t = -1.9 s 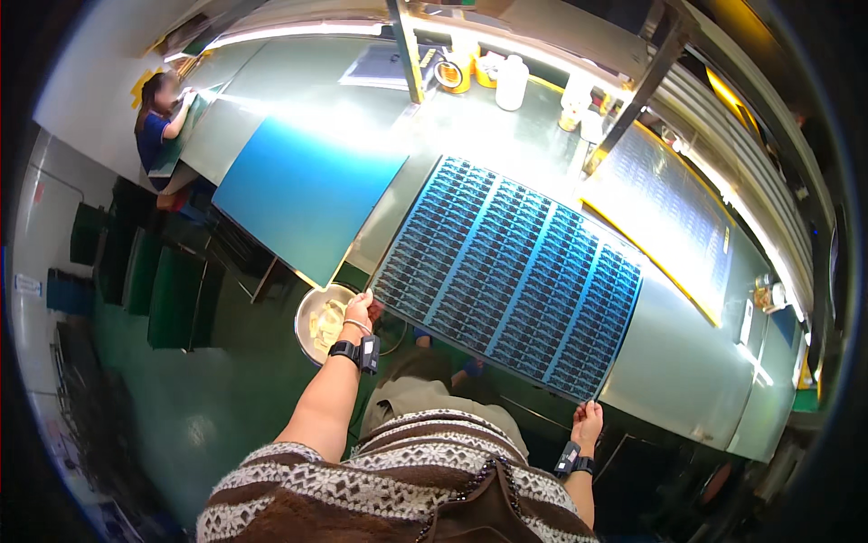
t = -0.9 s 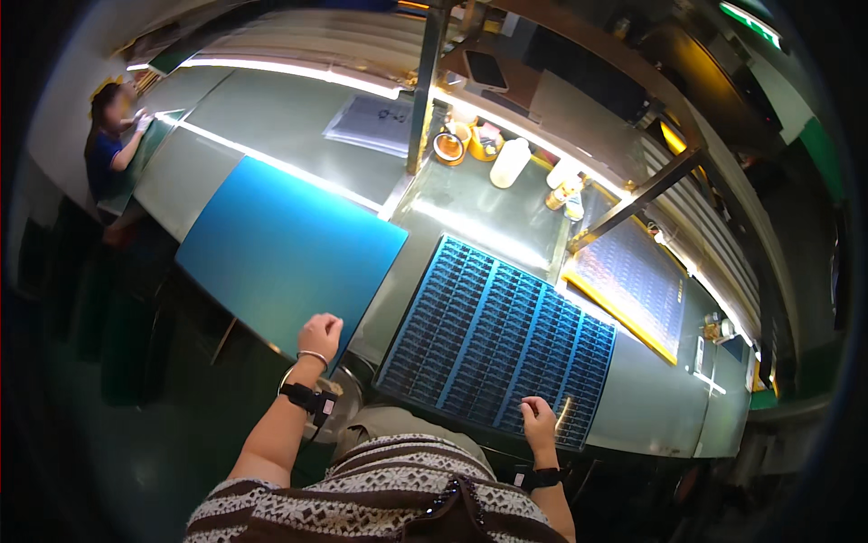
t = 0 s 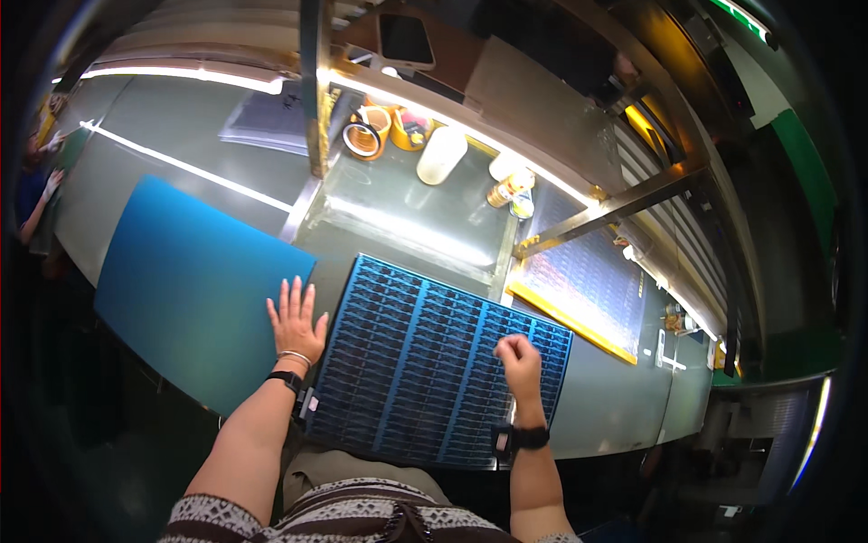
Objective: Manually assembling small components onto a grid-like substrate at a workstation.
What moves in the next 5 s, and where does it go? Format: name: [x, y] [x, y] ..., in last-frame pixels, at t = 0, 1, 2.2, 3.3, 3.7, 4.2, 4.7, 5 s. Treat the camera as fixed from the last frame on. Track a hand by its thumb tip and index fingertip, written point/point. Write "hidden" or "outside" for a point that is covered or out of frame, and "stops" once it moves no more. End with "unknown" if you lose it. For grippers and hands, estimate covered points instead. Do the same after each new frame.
right hand: [503, 344]/[501, 347] [519, 262]/[523, 261] [497, 297]/[495, 294] [439, 428]/[438, 423] [412, 446]/[416, 437] [410, 440]/[414, 439] [407, 440]/[411, 438] [408, 439]/[408, 434]

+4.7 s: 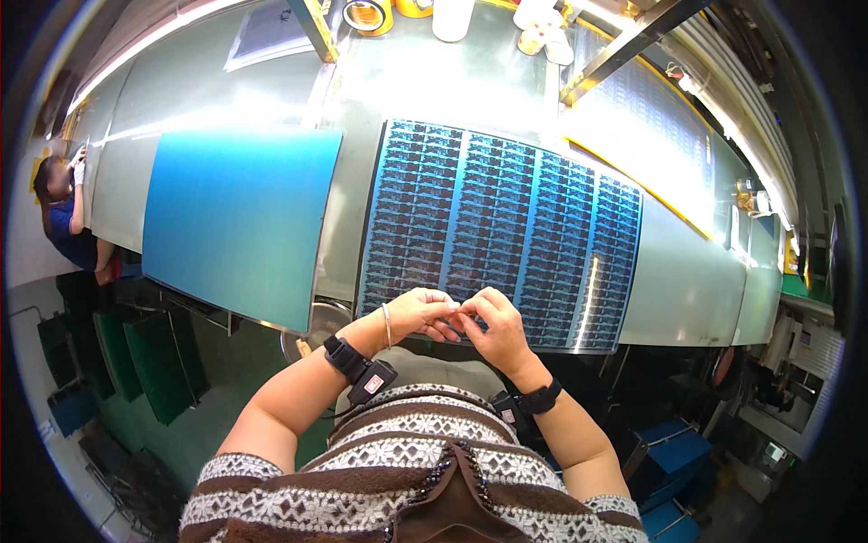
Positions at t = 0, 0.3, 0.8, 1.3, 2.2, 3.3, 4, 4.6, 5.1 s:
left hand: [456, 305]/[459, 317] [452, 306]/[455, 315] [446, 299]/[452, 305] [450, 294]/[456, 301] [460, 290]/[467, 296] [443, 325]/[442, 319] [456, 324]/[443, 317] [455, 317]/[438, 314] [451, 317]/[441, 313]
right hand: [465, 316]/[468, 313] [464, 314]/[464, 307] [463, 314]/[460, 303] [469, 294]/[469, 293] [472, 292]/[473, 292] [529, 358]/[525, 360] [532, 358]/[534, 358] [510, 373]/[512, 375] [529, 349]/[531, 350]

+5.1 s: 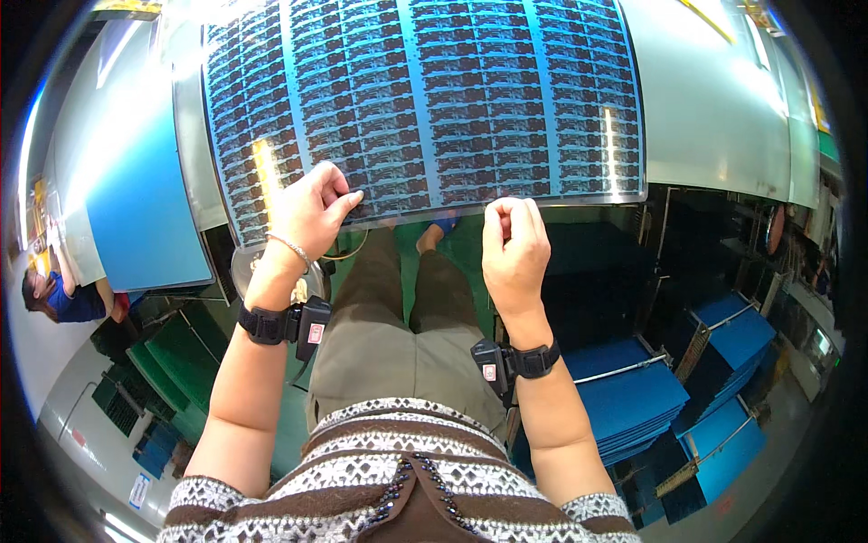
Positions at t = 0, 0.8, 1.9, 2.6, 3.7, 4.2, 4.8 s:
left hand: [357, 197]/[338, 196] [369, 250]/[376, 248] [470, 224]/[482, 214] [474, 225]/[493, 210] [477, 239]/[498, 212] [475, 235]/[498, 212] [477, 229]/[490, 220]
right hand: [492, 214]/[497, 215] [502, 212]/[504, 215] [494, 209]/[498, 208] [494, 208]/[502, 208] [502, 205]/[511, 204] [510, 211]/[512, 209] [499, 207]/[506, 207]

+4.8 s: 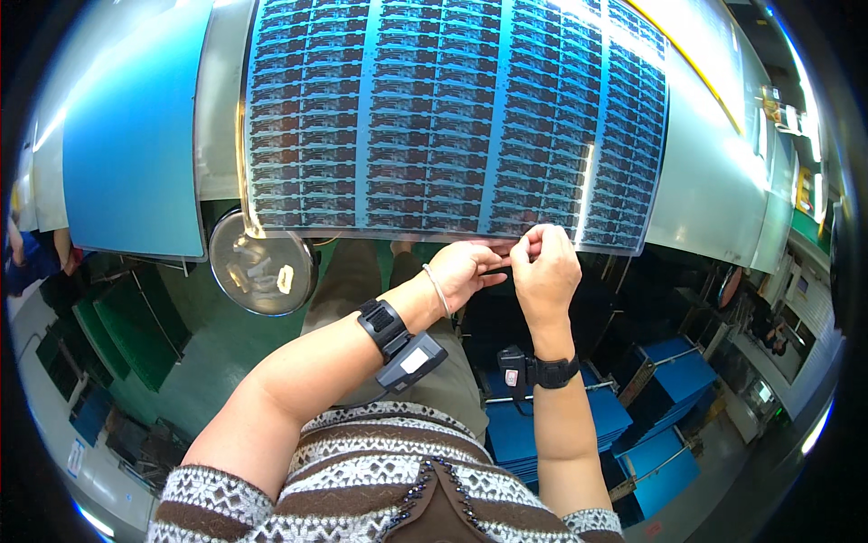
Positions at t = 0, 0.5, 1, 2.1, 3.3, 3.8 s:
blue circuit panel with black patterned film: [471, 113] [471, 113] [471, 113] [471, 113] [471, 113] [479, 91]
left hand: [500, 256]/[511, 249] [499, 248]/[515, 245] [497, 253]/[515, 247] [500, 257]/[519, 247] [495, 260]/[508, 264] [422, 222]/[433, 205]
right hand: [525, 240]/[532, 242] [524, 249]/[533, 249] [525, 245]/[534, 245] [525, 245]/[534, 247] [532, 257]/[531, 259] [512, 231]/[508, 239]

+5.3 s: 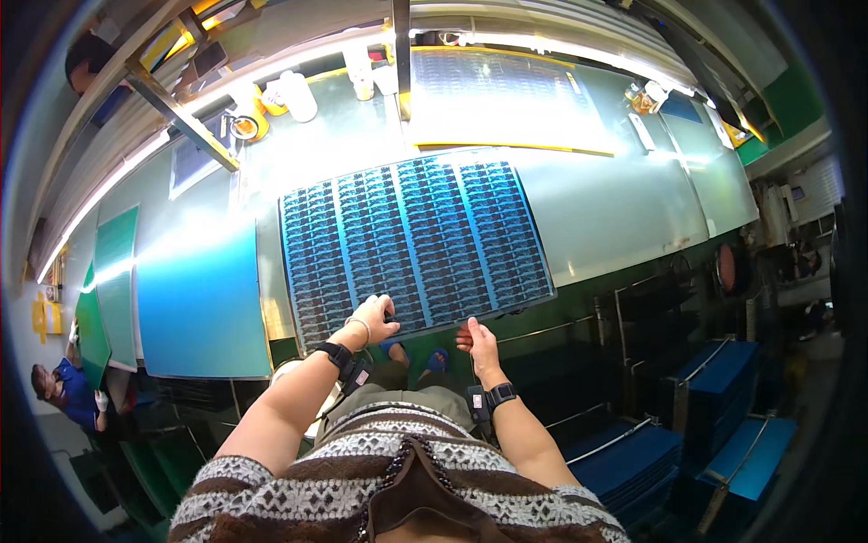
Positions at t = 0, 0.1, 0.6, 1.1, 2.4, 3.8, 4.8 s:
left hand: [396, 327]/[389, 313] [396, 327]/[390, 314] [352, 284]/[348, 270] [324, 255]/[306, 233] [318, 261]/[302, 237] [316, 219]/[293, 203] [319, 217]/[296, 202]
right hand: [475, 317]/[462, 328] [463, 319]/[458, 330] [471, 331]/[468, 345] [437, 304]/[439, 275] [494, 218]/[507, 194] [393, 202]/[385, 179] [392, 196]/[384, 175]

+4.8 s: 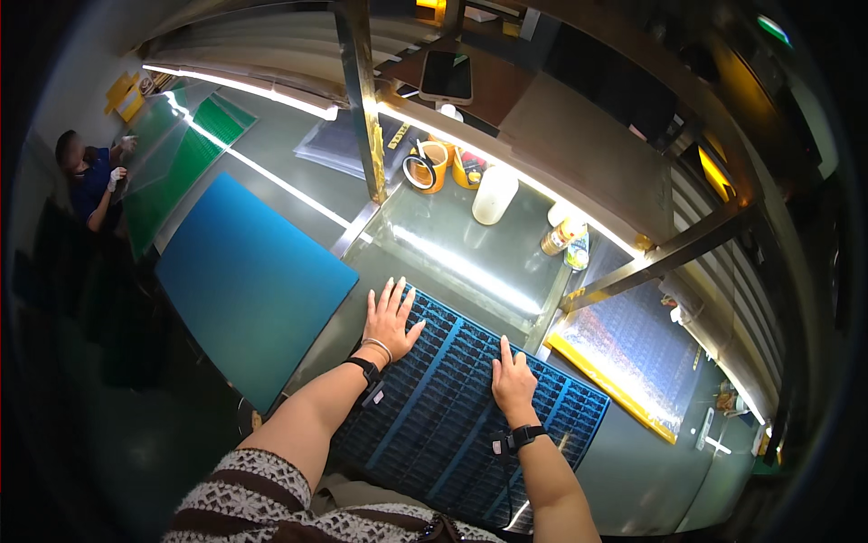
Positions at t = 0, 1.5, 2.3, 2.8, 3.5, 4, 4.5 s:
small cream tape roll: hidden hidden [457, 441] [401, 476] [402, 493] [433, 499] [433, 499]
left hand: [420, 322]/[411, 288] [431, 330]/[424, 293] [449, 441]/[460, 437] [411, 471]/[418, 476] [403, 500]/[398, 490] [436, 507]/[428, 497] [437, 506]/[430, 497]
right hand: [496, 362]/[506, 339] [583, 275]/[588, 275] [442, 453]/[451, 452] [418, 485]/[418, 480] [417, 497]/[415, 496] [447, 505]/[448, 506] [447, 502]/[453, 504]

